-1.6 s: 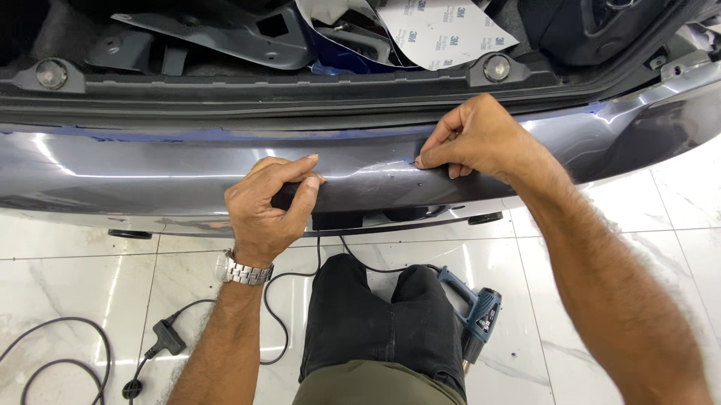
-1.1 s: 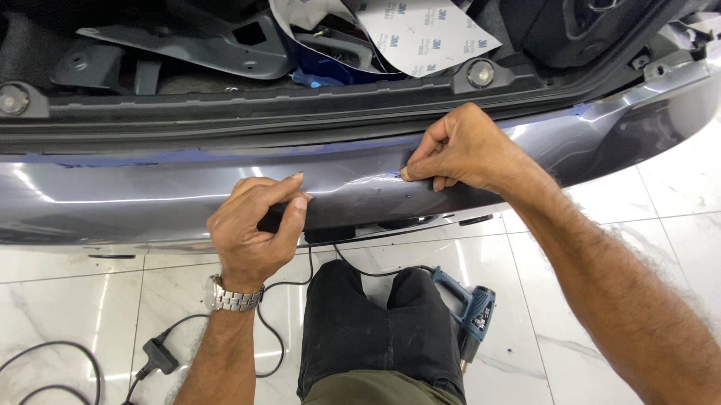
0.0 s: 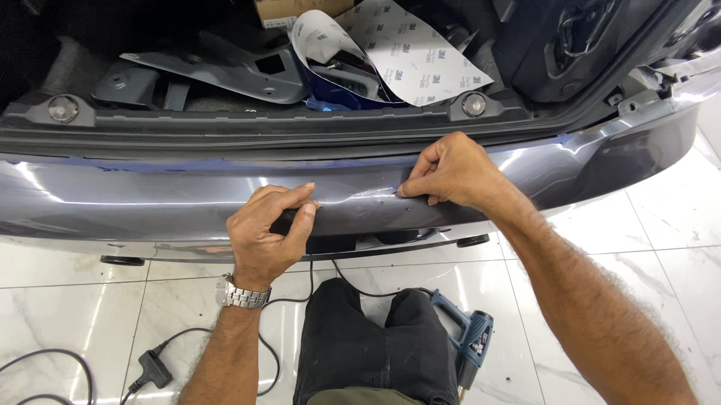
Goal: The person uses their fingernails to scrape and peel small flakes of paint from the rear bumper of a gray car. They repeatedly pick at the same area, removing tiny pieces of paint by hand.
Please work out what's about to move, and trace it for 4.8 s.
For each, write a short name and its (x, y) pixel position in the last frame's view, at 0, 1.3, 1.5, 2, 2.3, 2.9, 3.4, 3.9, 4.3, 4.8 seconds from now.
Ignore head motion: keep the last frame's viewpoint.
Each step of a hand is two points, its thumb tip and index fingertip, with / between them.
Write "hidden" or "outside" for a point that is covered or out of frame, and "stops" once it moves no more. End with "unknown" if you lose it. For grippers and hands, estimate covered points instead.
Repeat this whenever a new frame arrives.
right hand: (401, 195)/(410, 187) (400, 192)/(415, 187) (402, 192)/(417, 188) (431, 186)/(422, 177) (434, 174)/(423, 185) (377, 201)/(386, 178) (380, 199)/(381, 175) (384, 204)/(395, 199) (395, 203)/(402, 195) (397, 184)/(392, 182)

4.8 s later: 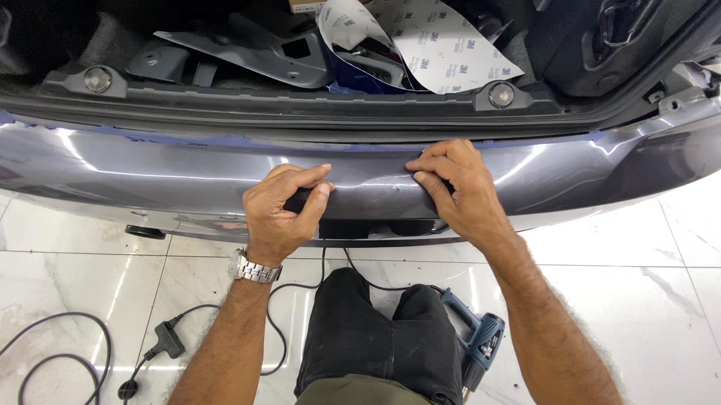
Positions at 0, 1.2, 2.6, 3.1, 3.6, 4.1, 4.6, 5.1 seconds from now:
right hand: (418, 173)/(412, 170) (415, 171)/(409, 176) (418, 173)/(424, 155) (411, 173)/(422, 169) stops

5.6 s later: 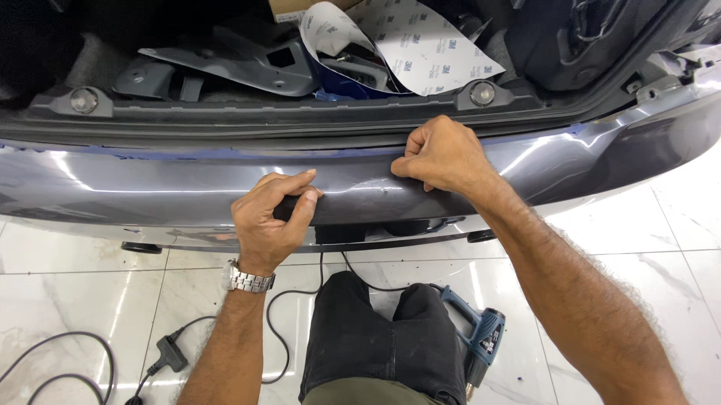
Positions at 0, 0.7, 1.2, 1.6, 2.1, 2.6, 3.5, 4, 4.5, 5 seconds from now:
right hand: (395, 168)/(409, 173) (396, 173)/(406, 166) (392, 173)/(406, 174) (396, 178)/(405, 171) (399, 179)/(405, 173) (399, 179)/(406, 172) (393, 181)/(404, 173) (397, 179)/(409, 174) (410, 152)/(405, 168) (397, 177)/(406, 176)

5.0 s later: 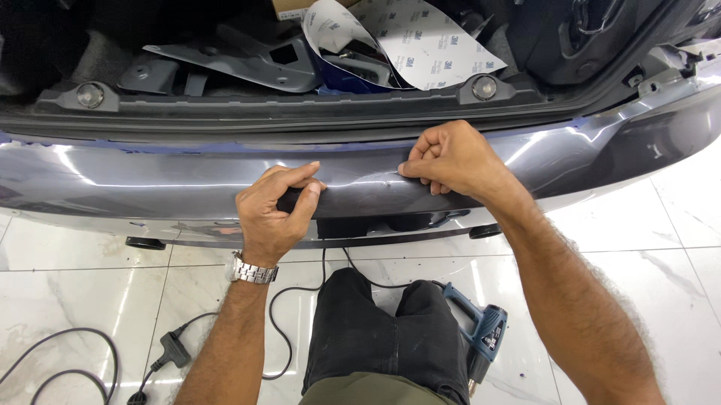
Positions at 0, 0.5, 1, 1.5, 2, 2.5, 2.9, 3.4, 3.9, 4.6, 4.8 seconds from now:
right hand: (402, 171)/(411, 170) (398, 169)/(410, 170) (423, 168)/(410, 161) (405, 169)/(399, 164) (406, 167)/(400, 163) (413, 170)/(408, 166) (405, 169)/(399, 164) (432, 158)/(425, 160) (408, 171)/(413, 165) (431, 159)/(423, 157) (452, 146)/(446, 169)

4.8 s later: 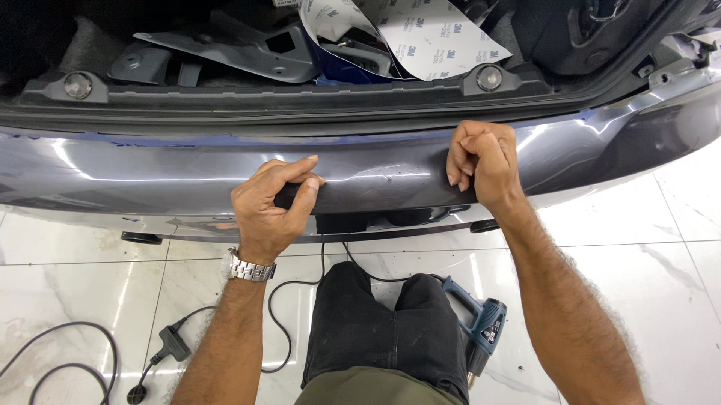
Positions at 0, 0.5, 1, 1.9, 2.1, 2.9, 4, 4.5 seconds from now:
left hand: (314, 176)/(316, 159) (313, 176)/(317, 160) (315, 176)/(317, 161) (315, 177)/(317, 161) (315, 177)/(317, 160) (312, 177)/(315, 160) (295, 181)/(293, 158) (301, 183)/(299, 159)
right hand: (456, 141)/(450, 165) (429, 163)/(431, 158) (417, 165)/(418, 155) (418, 163)/(420, 158) (418, 166)/(421, 159) (428, 158)/(423, 154) (383, 225)/(408, 167) (373, 237)/(399, 160)

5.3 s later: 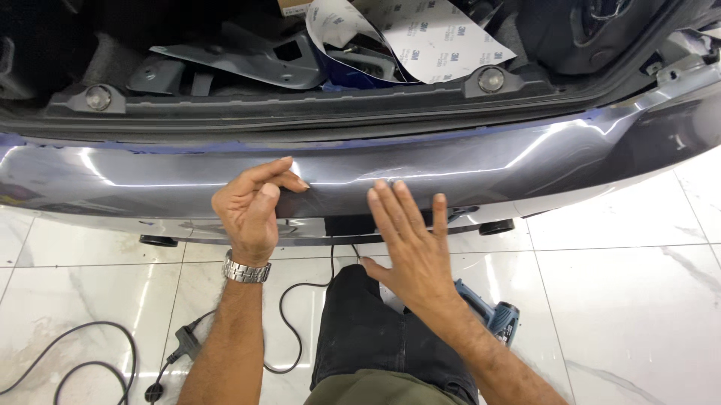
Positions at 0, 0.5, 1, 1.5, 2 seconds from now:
left hand: (274, 187)/(287, 163) (289, 189)/(298, 166) (287, 187)/(291, 167) (303, 181)/(305, 158) (458, 232)/(420, 168)
right hand: (368, 260)/(370, 195) (325, 255)/(354, 173) (416, 236)/(423, 177) (530, 268)/(552, 259) (506, 355)/(514, 356)

